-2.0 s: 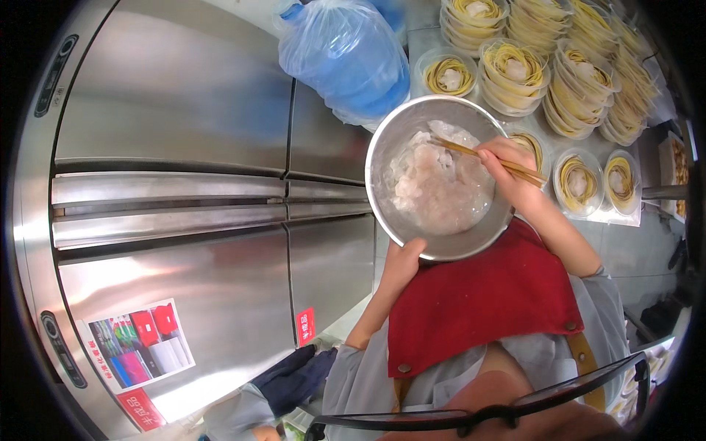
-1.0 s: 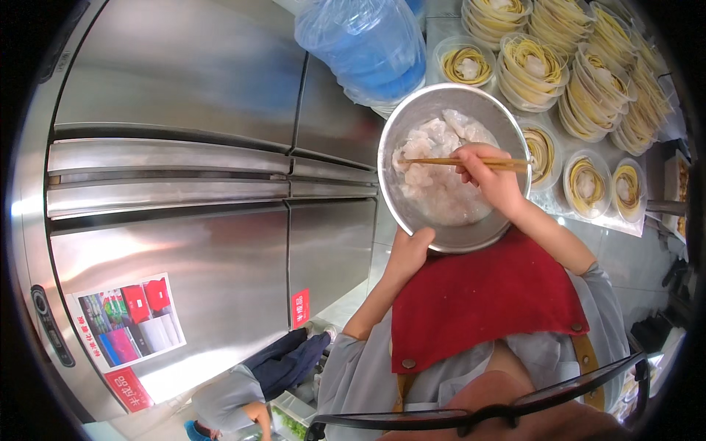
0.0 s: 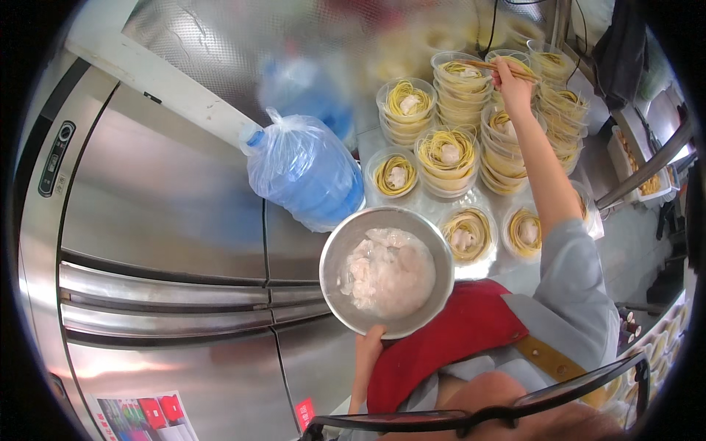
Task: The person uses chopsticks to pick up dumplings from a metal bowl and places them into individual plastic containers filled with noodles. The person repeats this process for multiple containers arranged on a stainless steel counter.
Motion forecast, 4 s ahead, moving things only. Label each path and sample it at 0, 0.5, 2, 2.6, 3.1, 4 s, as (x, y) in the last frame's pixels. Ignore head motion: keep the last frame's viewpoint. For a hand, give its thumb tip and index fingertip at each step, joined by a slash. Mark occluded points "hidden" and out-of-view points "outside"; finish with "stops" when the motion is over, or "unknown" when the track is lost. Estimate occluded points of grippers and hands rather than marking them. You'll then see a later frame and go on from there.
pair of wooden chopsticks: (499, 68) (415, 268) (462, 110) (442, 221) (414, 262) (410, 278)
right hand: (498, 59)/(492, 63) (412, 274)/(409, 269) (486, 112)/(473, 115) (438, 216)/(437, 222) (412, 263)/(408, 257) (403, 279)/(404, 277)

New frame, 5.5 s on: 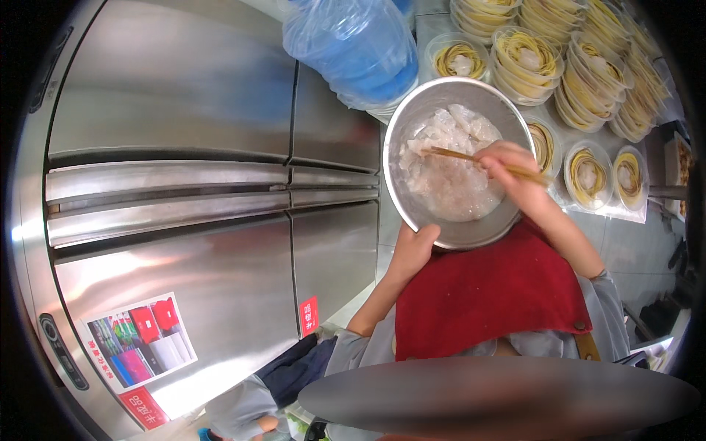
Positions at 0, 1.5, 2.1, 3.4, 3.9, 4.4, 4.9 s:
stainless steel bowl of dumplings: (459, 163) (435, 158) (462, 155) stops
pair of wooden chopsticks: (488, 163) (639, 53) (489, 180) (493, 179) (504, 176) (499, 181) (473, 160)
left hand: (433, 226)/(436, 211) (417, 230)/(424, 223) (439, 221)/(439, 208) (438, 223)/(436, 205) (438, 222)/(437, 207) (437, 222)/(437, 205) (441, 216)/(442, 203)
right hand: (485, 160)/(483, 158) (637, 43)/(628, 41) (483, 181)/(483, 173) (484, 177)/(485, 179) (497, 178)/(498, 172) (489, 183)/(490, 178) (485, 142)/(479, 152)

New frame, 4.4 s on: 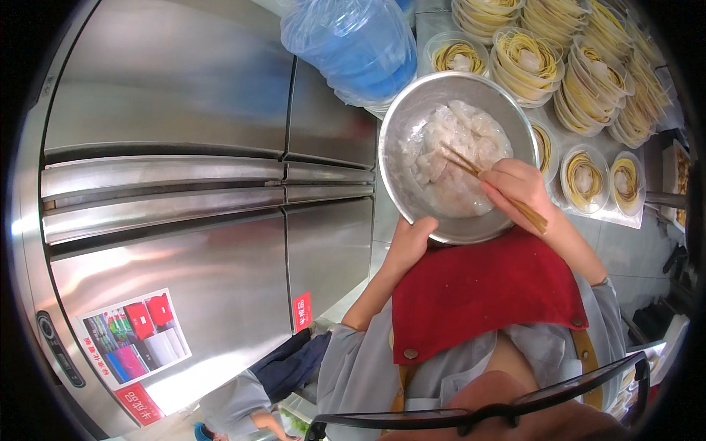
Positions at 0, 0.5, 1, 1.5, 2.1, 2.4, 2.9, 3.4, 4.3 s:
stainless steel bowl of dumplings: (459, 157) (462, 157) (442, 156) (436, 153) (456, 157) (460, 158) (457, 159) (453, 159) (443, 161)
pair of wooden chopsticks: (494, 184) (469, 161) (636, 60) hidden (497, 177) (491, 159) (499, 154) (502, 144) (501, 88)
pale dumpling piece: hidden (405, 183) outside hidden hidden hidden hidden hidden hidden
left hand: (431, 223)/(432, 205) (435, 217)/(437, 203) (418, 224)/(423, 216) (416, 230)/(424, 220) (435, 225)/(435, 211) (433, 226)/(433, 211) (431, 229)/(434, 216) (431, 230)/(432, 214) (424, 229)/(426, 216)
right hand: (485, 185)/(486, 180) (482, 144)/(476, 154) (643, 63)/(635, 61) unknown

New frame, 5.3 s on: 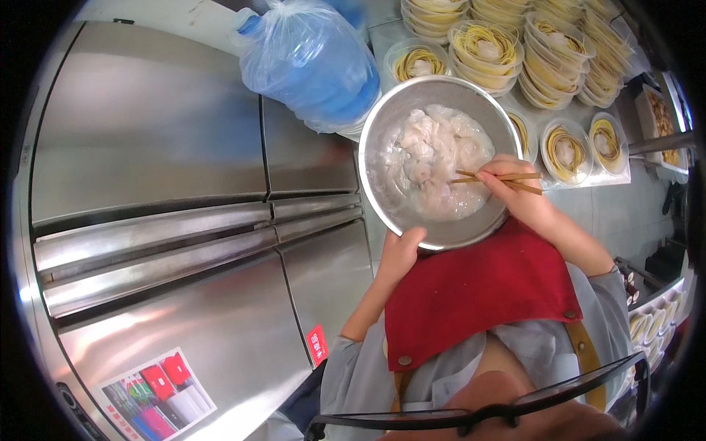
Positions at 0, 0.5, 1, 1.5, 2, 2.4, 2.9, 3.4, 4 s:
stainless steel bowl of dumplings: (440, 162) (459, 162) (470, 157) (466, 159) (457, 151) (445, 113) (487, 111) (535, 122) (557, 145)
pair of wooden chopsticks: (496, 179) (503, 144) (518, 153) (499, 134) (526, 124) (629, 94) hidden (665, 104) (615, 168)
pale dumpling piece: hidden hidden hidden (439, 121) (447, 100) (562, 24) hidden hidden hidden
left hand: (420, 229)/(423, 221) (427, 225)/(431, 213) (436, 219)/(440, 207) (431, 223)/(436, 209) (419, 213)/(422, 196) (402, 188)/(411, 172) (484, 197)/(481, 180) (529, 197)/(511, 177) (525, 206)/(525, 194)
right hand: (483, 175)/(483, 174) (517, 133)/(504, 138) (523, 148)/(515, 146) (499, 124)/(492, 128) (544, 115)/(530, 120) (647, 96)/(634, 91) unknown

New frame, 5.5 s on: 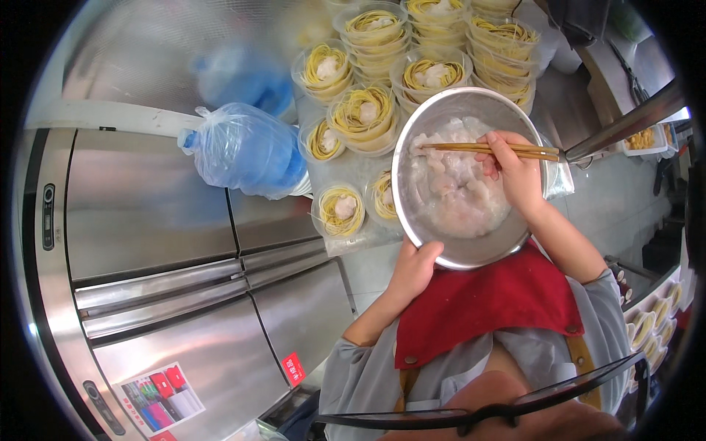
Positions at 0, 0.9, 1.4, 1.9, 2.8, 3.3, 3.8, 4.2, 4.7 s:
stainless steel bowl of dumplings: (469, 179) (438, 183) (432, 189) (449, 185) (458, 188) (457, 189) (451, 190) (456, 188) (460, 187)
pair of wooden chopsticks: (490, 149) (531, 7) outside (514, 173) (507, 153) (550, 100) (581, 79) (517, 188) (526, 180)
pale dumpling piece: (419, 144) outside outside outside outside outside outside hidden hidden
pale dumpling piece: hidden hidden hidden hidden (427, 133) (459, 72) (498, 30) stops
left hand: (437, 242)/(435, 224) (418, 249)/(416, 235) (413, 255)/(412, 240) (427, 253)/(423, 241) (431, 257)/(430, 242) (428, 255)/(425, 237) (422, 254)/(422, 242) (430, 254)/(428, 242) (431, 252)/(432, 238)
right hand: (493, 135)/(483, 142) (545, 1)/(531, 2) outside (503, 171)/(503, 166) (503, 144)/(495, 147) (570, 94)/(551, 95) (575, 66)/(563, 66) (508, 186)/(508, 178) (516, 175)/(517, 167)

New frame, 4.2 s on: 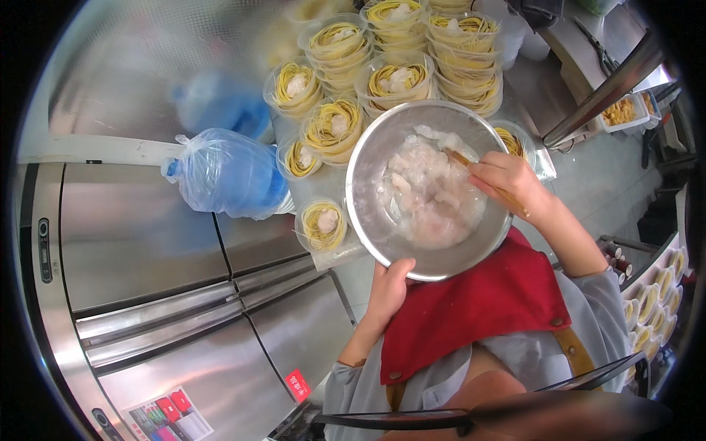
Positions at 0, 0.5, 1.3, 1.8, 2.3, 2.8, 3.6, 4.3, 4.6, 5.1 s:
pair of wooden chopsticks: (488, 181) (497, 172) (485, 164) (482, 185) (481, 196) (468, 186) (478, 196) (481, 180) (481, 180) (468, 179)
right hand: (479, 181)/(478, 173) (486, 168)/(486, 160) (470, 161)/(471, 160) (475, 179)/(475, 181) (466, 195)/(463, 199) (460, 182)/(459, 184) (468, 193)/(468, 190) (471, 174)/(471, 173) (476, 182)/(474, 177) (455, 174)/(455, 170)

